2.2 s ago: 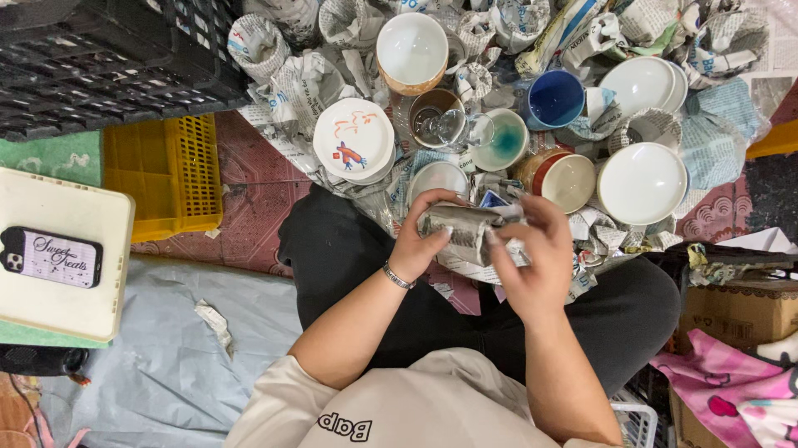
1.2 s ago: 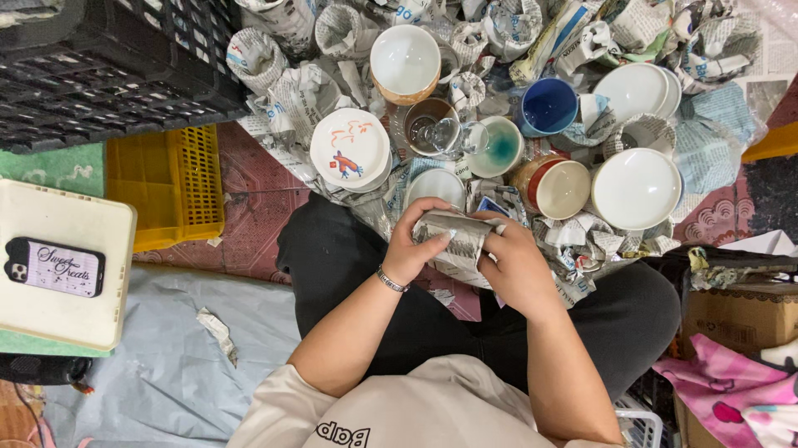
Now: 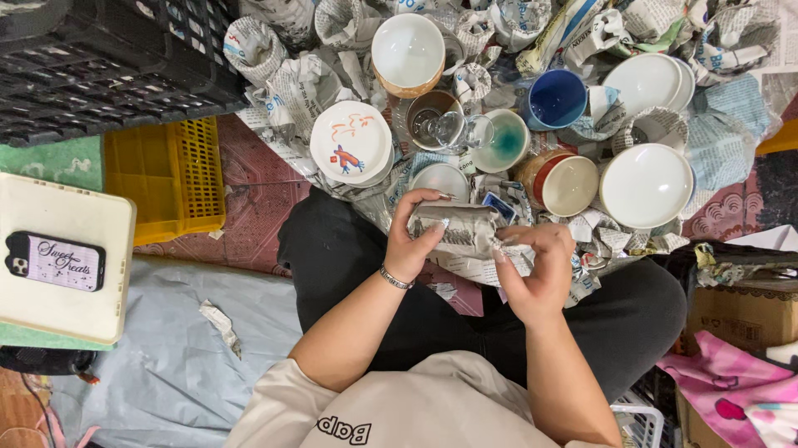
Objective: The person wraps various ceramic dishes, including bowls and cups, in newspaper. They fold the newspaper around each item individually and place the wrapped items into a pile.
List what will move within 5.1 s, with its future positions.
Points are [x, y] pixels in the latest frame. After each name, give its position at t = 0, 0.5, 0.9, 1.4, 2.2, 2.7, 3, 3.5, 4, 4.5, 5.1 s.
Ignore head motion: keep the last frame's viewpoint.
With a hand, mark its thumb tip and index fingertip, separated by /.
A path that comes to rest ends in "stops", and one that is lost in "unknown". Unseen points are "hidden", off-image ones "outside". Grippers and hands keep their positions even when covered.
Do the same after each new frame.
newspaper sheet with blue headline: [456, 230] [461, 234] [466, 239] [473, 226] [473, 230] [490, 259] [490, 287] [480, 332] [523, 333] [529, 322] [511, 320]
left hand: [442, 227]/[435, 198] [460, 242]/[445, 203] [464, 253]/[451, 210] [469, 249]/[445, 201] [463, 250]/[440, 199] [467, 270]/[449, 223] [455, 281]/[446, 246] [443, 320]/[441, 288] [492, 360]/[478, 321] [471, 318]/[471, 305] [471, 313]/[460, 308]
right hand: [498, 251]/[518, 239] [480, 257]/[471, 245] [501, 266]/[483, 239] [521, 241]/[523, 215] [516, 241]/[505, 227] [538, 273]/[537, 259] [545, 324]/[551, 300] [517, 376]/[521, 363] [513, 348]/[504, 305] [524, 335]/[534, 296] [535, 323]/[512, 292]

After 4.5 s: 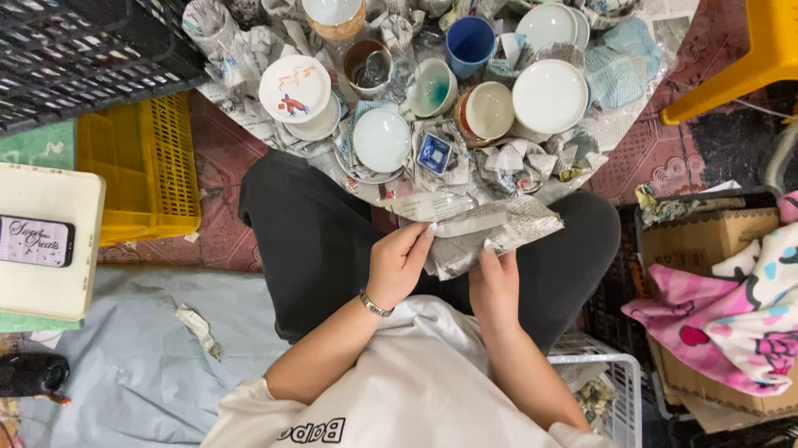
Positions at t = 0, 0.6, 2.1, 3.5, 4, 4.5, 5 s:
small pink cup: hidden hidden [601, 208] [611, 117] [618, 129] stops
newspaper sheet with blue headline: [486, 234] [472, 239] [367, 273] [389, 269] [396, 271] [463, 300] [492, 321]
left hand: [429, 232]/[429, 223] [429, 228]/[421, 230] [304, 226]/[312, 220] [333, 218]/[343, 214] [342, 218]/[353, 211] [486, 200]/[489, 199] [571, 242]/[579, 227]
right hand: [484, 248]/[493, 218] [497, 243]/[475, 223] [632, 206]/[614, 185] [604, 113]/[618, 107] [643, 135]/[661, 130] [558, 301]/[528, 215] [509, 329]/[534, 300]

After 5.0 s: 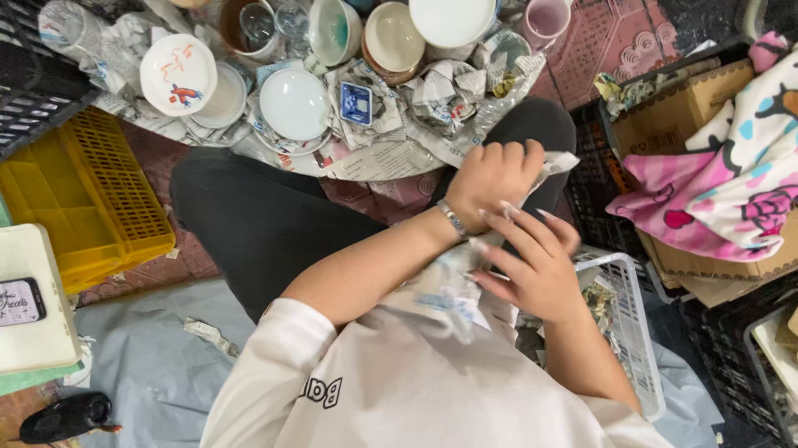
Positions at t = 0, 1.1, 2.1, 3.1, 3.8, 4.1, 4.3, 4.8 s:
newspaper sheet with blue headline: [461, 268] [481, 245] [474, 226] [484, 216] [479, 212] stops
left hand: [523, 166]/[527, 147] [488, 237]/[511, 219] [420, 240]/[438, 236] [442, 246]/[442, 238] [446, 211]/[434, 188] [442, 211]/[437, 186] [443, 214]/[437, 193] [465, 232]/[486, 215]
right hand: [476, 272]/[489, 237] [502, 282]/[502, 273] [517, 276]/[520, 266] [514, 256]/[519, 198] [512, 253]/[512, 222] [507, 255]/[518, 216] [512, 254]/[525, 220] [512, 254]/[514, 236]

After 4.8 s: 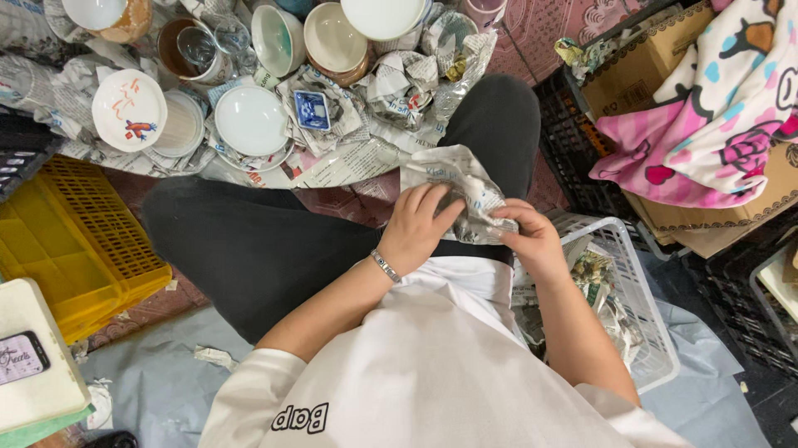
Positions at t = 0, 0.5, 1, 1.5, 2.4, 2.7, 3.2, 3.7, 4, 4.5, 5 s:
newspaper sheet with blue headline: [459, 193] [468, 187] [468, 177] [461, 178] [454, 179] [376, 189] [218, 268] [219, 260] [220, 246] [244, 251] [240, 254]
left hand: [446, 218]/[463, 198] [440, 211]/[472, 185] [481, 227]/[469, 176] [469, 233]/[461, 177] [466, 216]/[475, 183] [356, 224]/[374, 208] [204, 288]/[208, 267] [206, 285]/[188, 273] [218, 281]/[188, 282] [242, 290]/[233, 263] [252, 295]/[254, 270]
right hand: [499, 234]/[498, 215] [511, 222]/[515, 192] [504, 216]/[519, 180] [518, 196]/[536, 161] [527, 176]/[528, 172] [433, 172]/[424, 120] [231, 254]/[220, 225] [237, 236]/[227, 188] [226, 244]/[206, 193] [268, 241]/[234, 195] [275, 230]/[242, 209]

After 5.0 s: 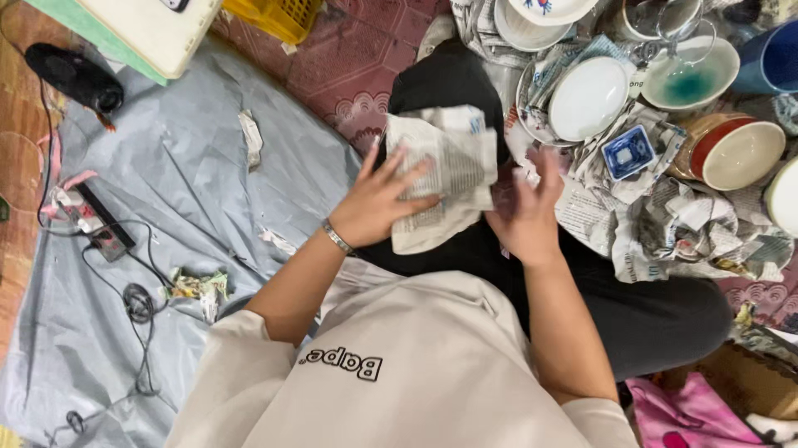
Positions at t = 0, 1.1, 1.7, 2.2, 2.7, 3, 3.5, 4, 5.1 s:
newspaper sheet with blue headline: [440, 177] [444, 179] [456, 174] [459, 151] [446, 162] [425, 170] [428, 168] [447, 181] [687, 221]
left hand: [402, 209]/[434, 201] [417, 163]/[393, 132] [444, 197]/[433, 132] [442, 171]/[408, 128] [430, 185]/[419, 163] [433, 186]/[426, 141] [392, 141]/[386, 102] [436, 169]/[438, 123] [593, 210]/[619, 172]
right hand: [492, 205]/[515, 174] [473, 176]/[489, 185] [504, 175]/[491, 191] [451, 201]/[461, 204] [466, 192]/[475, 185] [446, 207]/[437, 194] [443, 209]/[433, 196] [452, 206]/[462, 195] [648, 245]/[652, 248]

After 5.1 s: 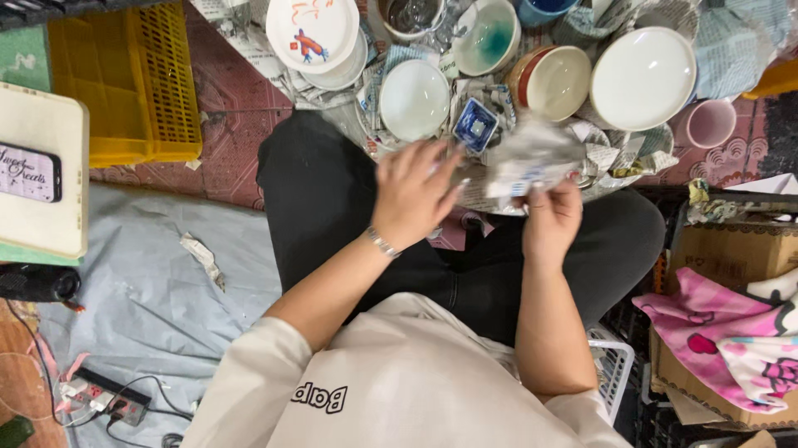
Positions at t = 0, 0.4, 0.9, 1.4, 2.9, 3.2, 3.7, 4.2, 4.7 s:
newspaper sheet with blue headline: [532, 162] [532, 136] [491, 114] [492, 124] stops
small blue square dish: [474, 126] [479, 122] [460, 99] [484, 109] stops
crumpled newspaper-wrapped bundle: [576, 152] [576, 152] [576, 152] [576, 152] [576, 152] [566, 159] [560, 161] [483, 177] [469, 182]
left hand: [459, 189]/[456, 149] [475, 158]/[479, 144] [460, 136]/[454, 126] [471, 142]/[480, 125] [437, 190]/[444, 173] [452, 197]/[456, 187] [460, 209]/[463, 200] [447, 208]/[441, 160] [444, 201]/[445, 174]
right hand: [537, 186]/[542, 186] [531, 173]/[532, 174] [496, 145]/[500, 154] [486, 156]/[496, 160] [499, 185]/[508, 171] [536, 187]/[560, 165] [535, 188]/[548, 179] [459, 232]/[458, 216] [467, 222]/[533, 169]

